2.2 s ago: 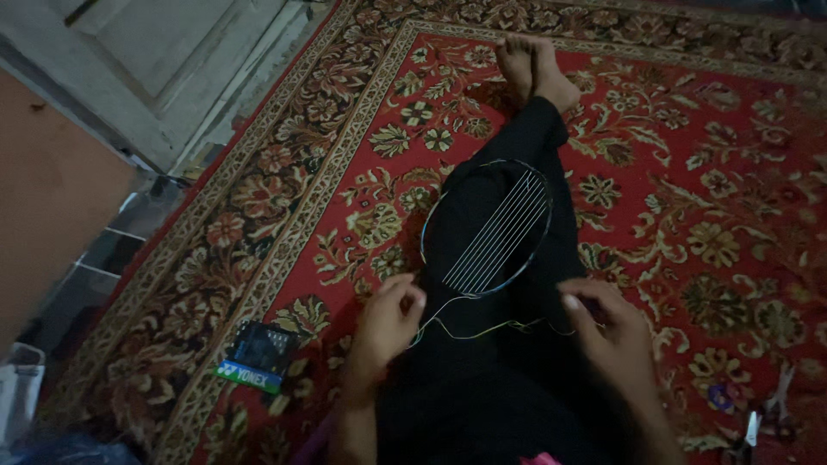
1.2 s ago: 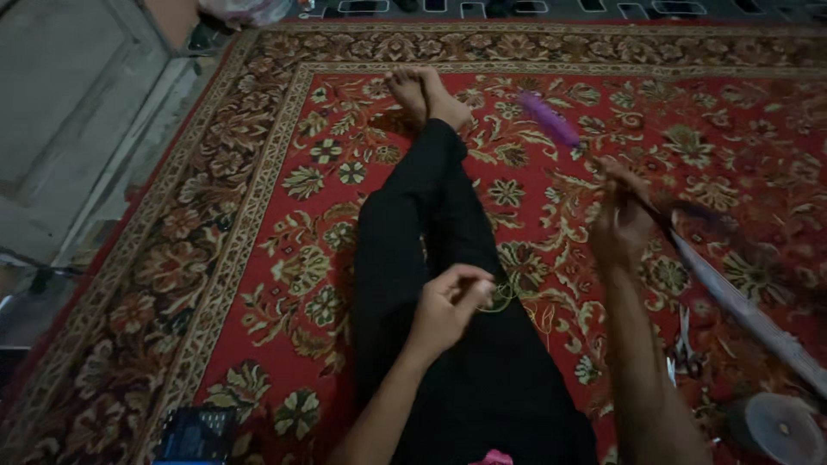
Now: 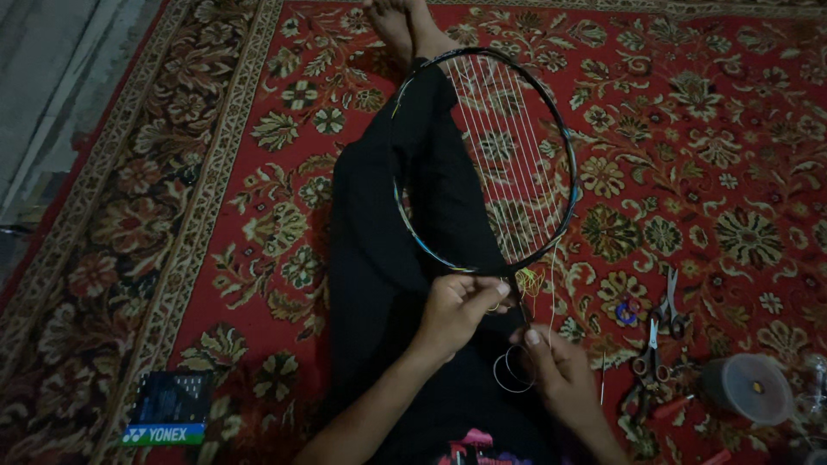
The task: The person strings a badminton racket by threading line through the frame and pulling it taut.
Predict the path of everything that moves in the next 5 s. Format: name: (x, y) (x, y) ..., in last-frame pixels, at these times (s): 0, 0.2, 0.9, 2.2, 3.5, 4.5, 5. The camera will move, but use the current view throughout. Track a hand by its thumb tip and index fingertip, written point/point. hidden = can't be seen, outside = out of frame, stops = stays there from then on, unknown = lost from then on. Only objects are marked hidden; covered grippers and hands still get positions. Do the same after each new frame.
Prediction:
badminton racket with purple grip: (488, 174) (488, 177) (485, 182) (493, 260) (485, 258) (524, 237) (652, 177)
yellow-green racket string: (522, 282) (524, 283) (520, 283) (469, 279) (464, 270) (457, 126) (507, 322)
left hand: (506, 287)/(510, 285) (504, 288)/(510, 286) (501, 285)/(502, 267) (423, 201)/(427, 198) (405, 183)/(412, 173) (309, 182)/(320, 170) (485, 316)/(498, 321)
right hand: (531, 335)/(509, 345) (528, 335)/(507, 344) (525, 340)/(504, 351) (561, 366)/(549, 375) (548, 368)/(548, 395) (550, 324)/(544, 342) (642, 273)/(625, 290)

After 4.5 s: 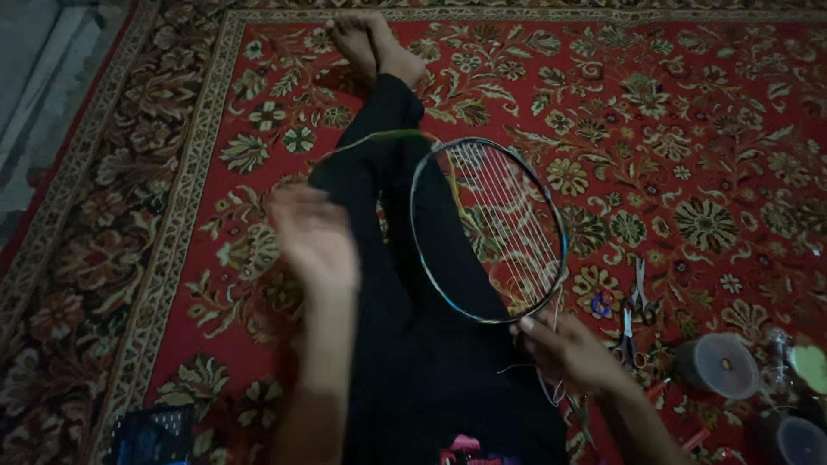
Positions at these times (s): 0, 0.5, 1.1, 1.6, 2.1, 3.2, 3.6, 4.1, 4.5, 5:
badminton racket with purple grip: (494, 240) (605, 175) (623, 170) (525, 179) (698, 213) (682, 199) (572, 182) (625, 179) (706, 189) (728, 204)
yellow-green racket string: (420, 138) (484, 324) (477, 317) (485, 306) (434, 285) (467, 316) (528, 340) (519, 320) (495, 269) (437, 253)
left hand: (278, 202)/(288, 190) (462, 319)/(476, 324) (445, 300)/(447, 289) (490, 301)/(498, 289) (333, 267)/(328, 259) (408, 266)/(412, 253) (524, 284)/(507, 279) (492, 311)/(502, 312) (359, 257)/(373, 272) (203, 238)/(209, 246)
right hand: (526, 322)/(521, 340) (604, 266)/(591, 283) (603, 281)/(615, 306) (509, 291)/(522, 304) (642, 291)/(624, 274) (617, 281)/(664, 316) (535, 295)/(534, 309) (572, 280)/(581, 292) (638, 270)/(667, 299) (662, 272)/(693, 297)

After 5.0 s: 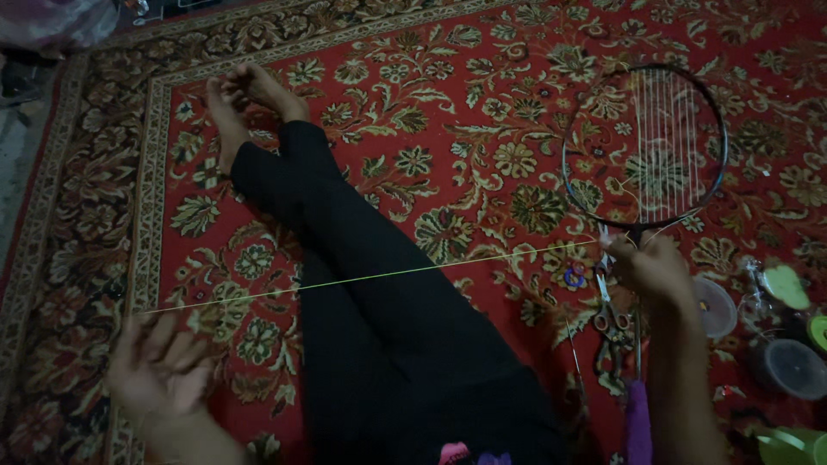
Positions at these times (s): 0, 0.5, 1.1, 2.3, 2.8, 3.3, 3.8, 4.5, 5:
badminton racket with purple grip: (643, 159) (644, 174) (520, 146) (450, 173) (443, 181) (465, 273) (467, 283) (465, 288) (475, 317)
yellow-green racket string: (375, 276) (376, 302) (493, 319) (477, 296) (475, 286) (436, 291) (438, 305) (441, 311) (454, 323)
left hand: (133, 321)/(141, 329) (75, 367)/(81, 383) (470, 289)/(481, 283) (474, 295)/(473, 287) (470, 289)/(468, 286) (382, 241)/(389, 237) (398, 247)/(394, 239) (387, 240)/(377, 224) (421, 257)/(417, 234)
right hand: (603, 238)/(636, 255) (602, 241)/(641, 264) (549, 234)/(529, 269) (491, 264)/(471, 268) (487, 272)/(480, 256) (518, 338)/(512, 328) (523, 346)/(516, 333) (519, 349)/(519, 339) (521, 254)/(525, 230)

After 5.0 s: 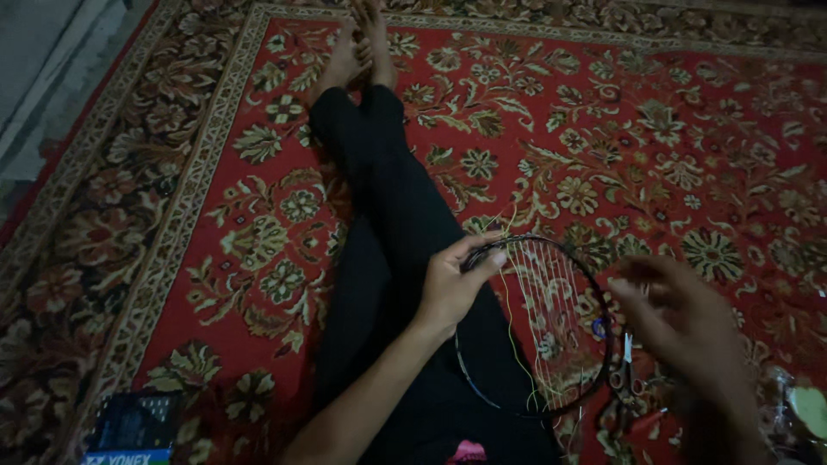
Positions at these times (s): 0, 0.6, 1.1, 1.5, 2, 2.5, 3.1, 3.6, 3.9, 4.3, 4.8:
badminton racket with purple grip: (535, 331) (525, 329) (524, 328) (529, 330) (527, 335) (516, 337) stops
yellow-green racket string: (512, 329) (502, 252) (506, 345) (504, 342) (493, 319) (481, 324) stops
left hand: (502, 256)/(500, 233) (483, 244)/(485, 234) (488, 250)/(494, 242) (494, 251)/(493, 246) (468, 251)/(472, 259) (458, 254)/(465, 262) stops
right hand: (610, 286)/(614, 264) (501, 226)/(494, 225) (598, 326)/(589, 327) (580, 433)/(568, 449) (472, 235)/(473, 231) (465, 230)/(470, 222) (469, 236)/(476, 221) (473, 236)/(475, 218) (470, 239)/(473, 224) stops

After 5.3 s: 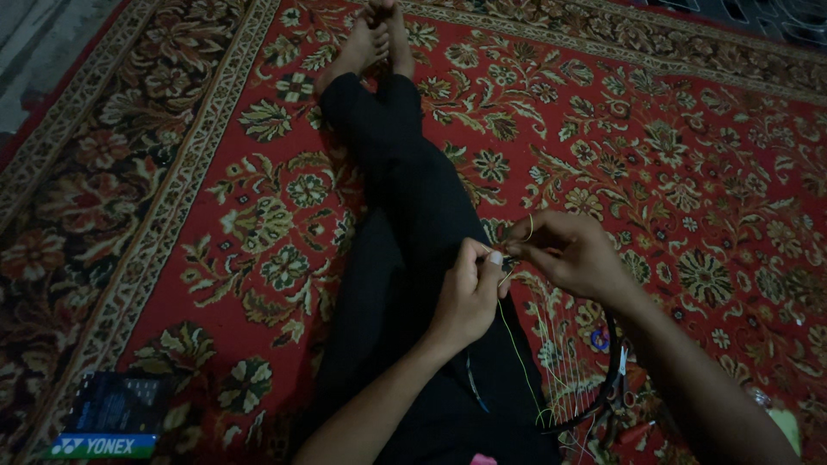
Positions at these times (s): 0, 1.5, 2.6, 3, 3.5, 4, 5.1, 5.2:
badminton racket with purple grip: (543, 349) (539, 348) (539, 351) (536, 334) (557, 329) stops
yellow-green racket string: (512, 332) (504, 330) (500, 333) (515, 268) (543, 295) stops
left hand: (494, 258)/(500, 263) (498, 280)/(499, 236) (494, 259)/(502, 254) (431, 254)/(443, 248) (587, 349)/(588, 342) (580, 335)/(591, 331) (565, 324)/(568, 316) (568, 327)/(572, 320)
right hand: (510, 247)/(506, 231) (512, 247)/(511, 257) (507, 267)/(502, 258) (520, 393)/(537, 401) (620, 347)/(614, 347) (563, 333)/(566, 345) (577, 335)/(567, 323) (572, 331)/(568, 320)

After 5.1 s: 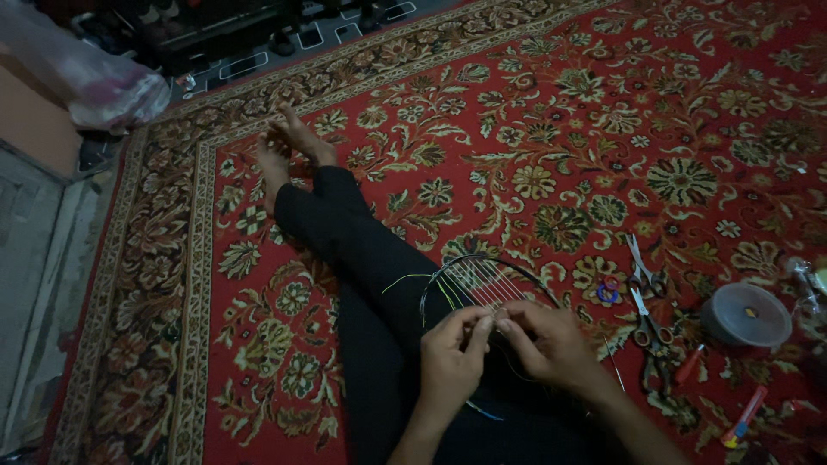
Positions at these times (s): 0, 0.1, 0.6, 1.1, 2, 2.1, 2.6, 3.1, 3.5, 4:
badminton racket with purple grip: (494, 329) (494, 329) (494, 329) (498, 336) (545, 317) (548, 313) (513, 351) stops
yellow-green racket string: (459, 304) (459, 304) (459, 302) (465, 313) (388, 291) (396, 277) (418, 331) (416, 356) (382, 303) (398, 346)
left hand: (489, 322)/(493, 312) (489, 325)/(496, 315) (484, 324)/(486, 319) (483, 327)/(486, 315) (176, 392)/(187, 398) (177, 384)/(187, 399) (378, 307)/(386, 305) (407, 299)/(415, 285) (282, 303)/(267, 298) (376, 303)/(385, 298)
right hand: (501, 327)/(491, 320) (497, 325)/(491, 317) (493, 326)/(490, 318) (489, 258)/(483, 230) (536, 232)/(532, 254) (536, 232)/(542, 252) (488, 275)/(499, 292) (496, 277)/(503, 295) (501, 278)/(495, 289) (498, 282)/(491, 288)

